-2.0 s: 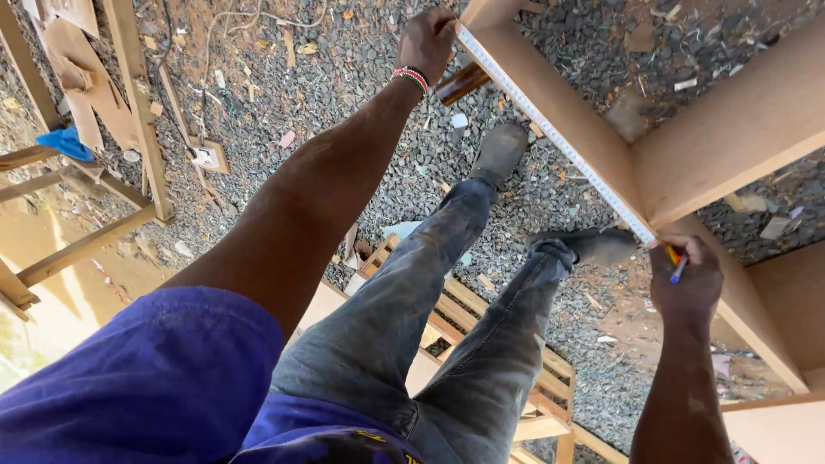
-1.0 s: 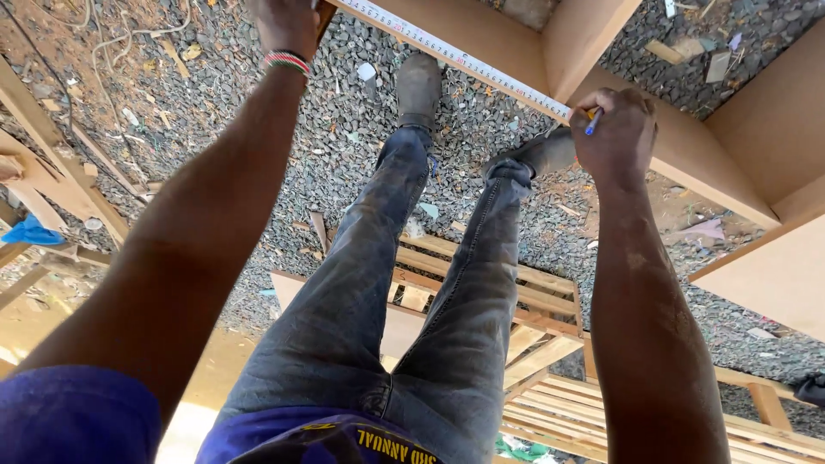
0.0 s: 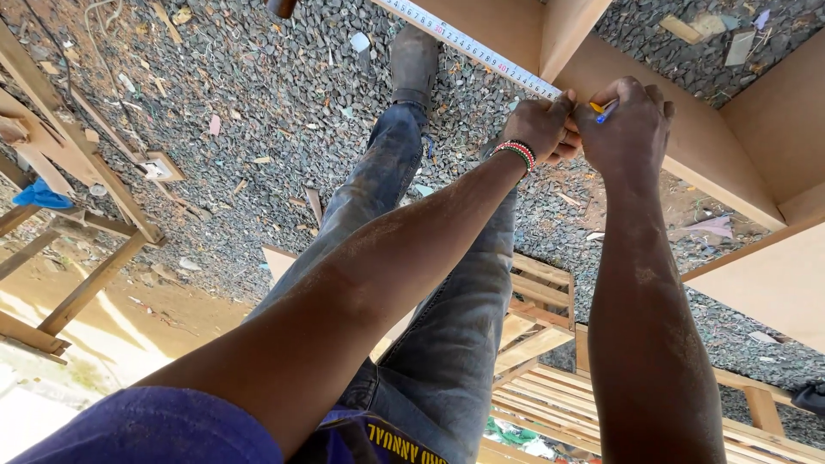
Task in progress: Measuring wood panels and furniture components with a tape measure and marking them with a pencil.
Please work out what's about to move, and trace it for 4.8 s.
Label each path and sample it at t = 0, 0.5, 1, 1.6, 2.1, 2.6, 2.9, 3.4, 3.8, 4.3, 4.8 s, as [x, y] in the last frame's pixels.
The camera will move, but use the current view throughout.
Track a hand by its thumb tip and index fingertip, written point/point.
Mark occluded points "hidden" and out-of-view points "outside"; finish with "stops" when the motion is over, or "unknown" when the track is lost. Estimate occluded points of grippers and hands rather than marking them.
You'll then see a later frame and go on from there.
blue ballpoint pen: [607, 112] [622, 124] [601, 102] [591, 102] [592, 102] [590, 102] stops
left hand: [574, 90]/[571, 131] [579, 91]/[578, 129] [572, 104]/[573, 134] [570, 123]/[570, 133] [571, 114]/[570, 133] [571, 113]/[568, 134] [573, 112]/[566, 135] [569, 115]/[567, 135] stops
right hand: [580, 102]/[599, 104] [599, 101]/[598, 99] [582, 83]/[591, 72] [571, 90]/[568, 83] [568, 91]/[568, 84] [568, 90]/[569, 84] [568, 88]/[569, 84] [565, 90]/[565, 86] stops

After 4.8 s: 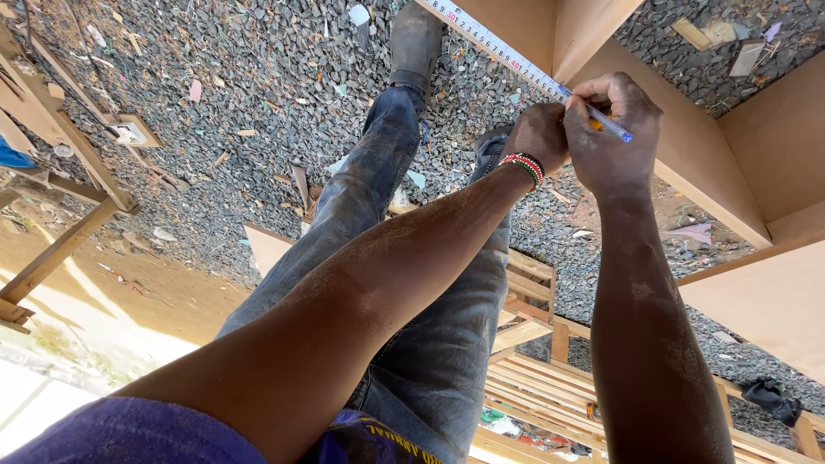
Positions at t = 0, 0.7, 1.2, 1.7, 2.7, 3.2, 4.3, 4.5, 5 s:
yellow tape measure: [594, 124] [589, 133] [582, 155] [543, 260] [370, 235] [331, 257] [280, 279] [296, 261] [379, 183]
blue ballpoint pen: [597, 115] [631, 132] [610, 162] [555, 290] hidden hidden hidden hidden [401, 185]
left hand: [573, 122]/[571, 137] [579, 111]/[577, 134] [571, 128]/[561, 154] [535, 224]/[520, 248] [398, 215]/[366, 217] [357, 236]/[345, 228] [308, 254]/[303, 246] [318, 241]/[311, 236] [384, 132]/[370, 147]
right hand: [576, 101]/[576, 95] [611, 119]/[607, 103] [571, 170]/[593, 144] [536, 273]/[555, 250] [369, 235]/[389, 230] [333, 276]/[346, 265] [278, 305]/[287, 294] [304, 266]/[318, 257] [389, 158]/[388, 156]

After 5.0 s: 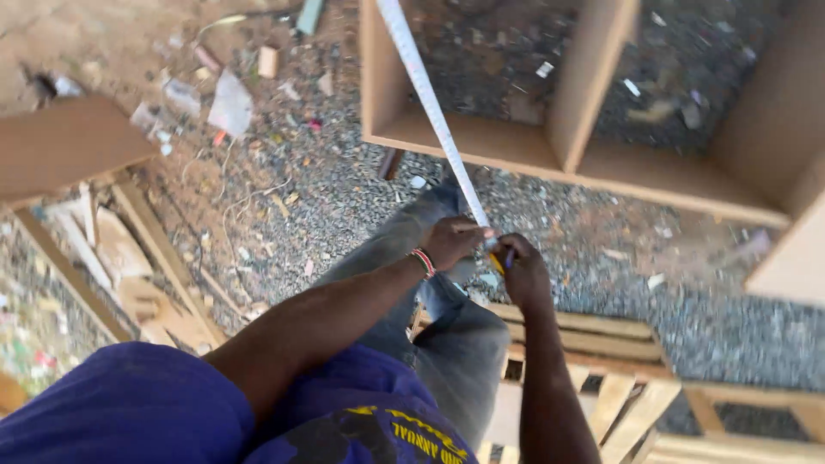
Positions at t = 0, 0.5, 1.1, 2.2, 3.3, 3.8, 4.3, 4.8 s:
yellow tape measure: [496, 260] [608, 172] [619, 180] [616, 179] [621, 187] [616, 189] [629, 195] [634, 198]
blue ballpoint pen: [509, 258] [610, 158] [628, 172] [624, 162] [622, 165] [619, 164] [623, 167] [621, 178]
left hand: [493, 228]/[484, 241] [382, 160]/[362, 154] [360, 132]/[369, 127] [352, 143]/[366, 134] [349, 145]/[362, 145] [349, 146]/[358, 149] [449, 170]/[441, 171] [602, 175]/[620, 195]
right hand: [497, 244]/[495, 244] [609, 165]/[597, 175] [629, 180]/[617, 189] [625, 179]/[609, 178] [621, 178]/[606, 179] [619, 179]/[603, 180] [620, 186]/[609, 184] [617, 183]/[614, 178]

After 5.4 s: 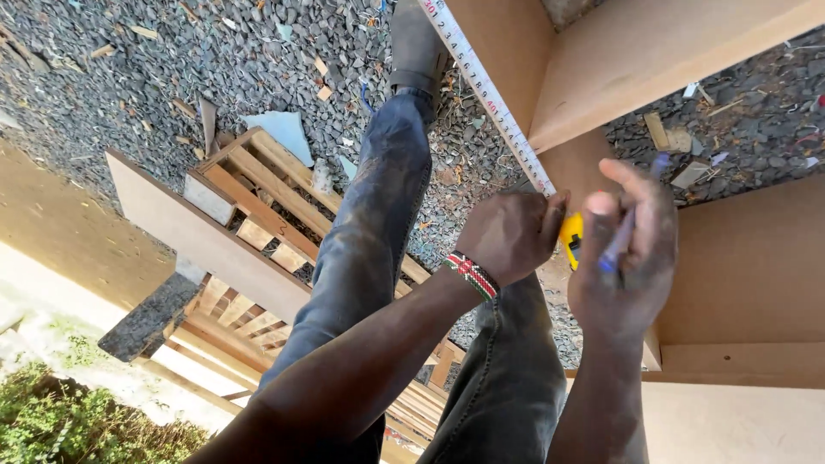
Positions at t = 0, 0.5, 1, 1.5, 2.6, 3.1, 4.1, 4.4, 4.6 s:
yellow tape measure: [574, 240] [581, 262] [580, 234] [580, 229] stops
blue ballpoint pen: [630, 219] [626, 226] [568, 215] [567, 208] [563, 208] [565, 209] [557, 213] stops
left hand: [565, 200]/[535, 233] [562, 208]/[536, 238] [554, 228]/[545, 235] stops
right hand: [602, 204]/[606, 169] [651, 205]/[586, 177] [541, 186]/[554, 173] [535, 179]/[544, 167] [537, 177]/[545, 166] [538, 177]/[547, 167] [533, 180]/[540, 171] stops

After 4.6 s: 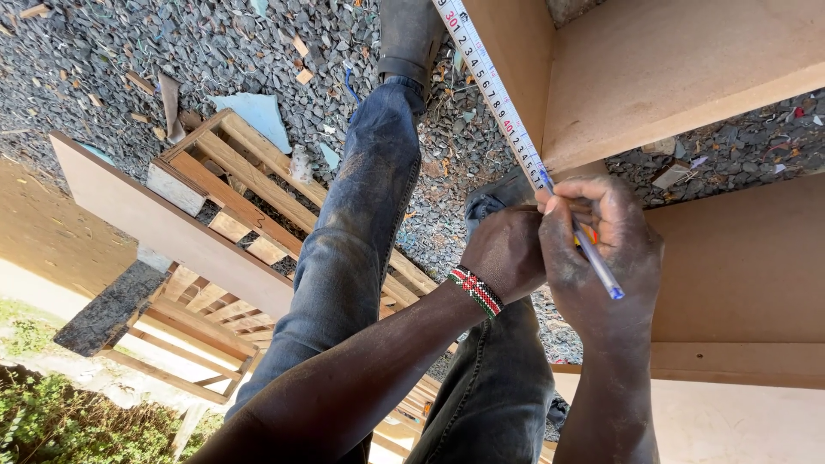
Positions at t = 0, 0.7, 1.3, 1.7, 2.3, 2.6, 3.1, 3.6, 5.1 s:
yellow tape measure: [583, 237] [582, 252] [252, 265] [258, 323] [429, 410] [463, 429] [450, 457] [432, 457] outside
blue ballpoint pen: [581, 235] [594, 260] [205, 319] [147, 381] [311, 319] [333, 311] [320, 312] [197, 440] [328, 406]
rectangular MDF panel: [177, 229] [177, 229] [177, 229] [177, 229] [177, 229] [177, 229] [281, 262] [201, 301] [252, 341]
left hand: [560, 239]/[548, 244] [568, 223]/[540, 250] [222, 163]/[305, 191] [287, 265]/[278, 244] [418, 414]/[416, 401] [451, 419]/[458, 412] [434, 447]/[451, 434] [418, 446]/[427, 437] outside
right hand: [557, 202]/[561, 190] [571, 224]/[584, 209] [81, 261]/[195, 165] [108, 389]/[163, 318] [330, 380]/[334, 372] [345, 323]/[347, 313] [318, 314]/[325, 314] [209, 435]/[215, 415] [334, 412]/[327, 405]

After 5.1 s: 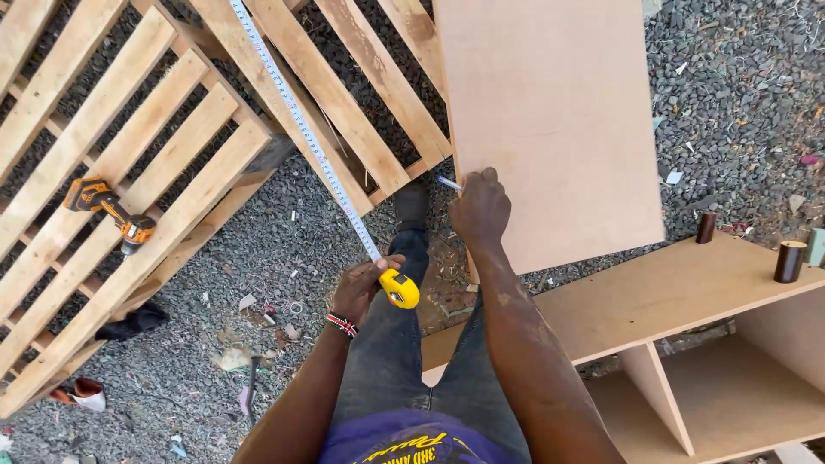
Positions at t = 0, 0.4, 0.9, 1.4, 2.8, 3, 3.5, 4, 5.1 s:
yellow tape measure: [400, 289] [407, 269] [507, 172] [423, 126] [530, 220] [676, 381] outside outside [720, 388]
blue ballpoint pen: [452, 186] [479, 204] [509, 270] [422, 256] [450, 263] [484, 273] [561, 294] [628, 285] [687, 295]
rectangular MDF panel: [552, 110] [573, 113] [605, 153] [546, 157] [510, 116] [630, 167] [746, 288] [699, 347] [668, 359]
left hand: [385, 257]/[399, 263] [399, 234]/[414, 243] [530, 128]/[524, 138] [432, 104]/[443, 105] [580, 134]/[560, 136] [786, 307]/[757, 297] outside outside [710, 410]/[712, 400]
right hand: [461, 202]/[468, 193] [495, 220]/[496, 213] [532, 283]/[530, 279] [439, 274]/[442, 267] [465, 236]/[462, 221] [476, 260]/[472, 245] [545, 280]/[552, 283] [641, 288]/[639, 276] [714, 292]/[699, 283]

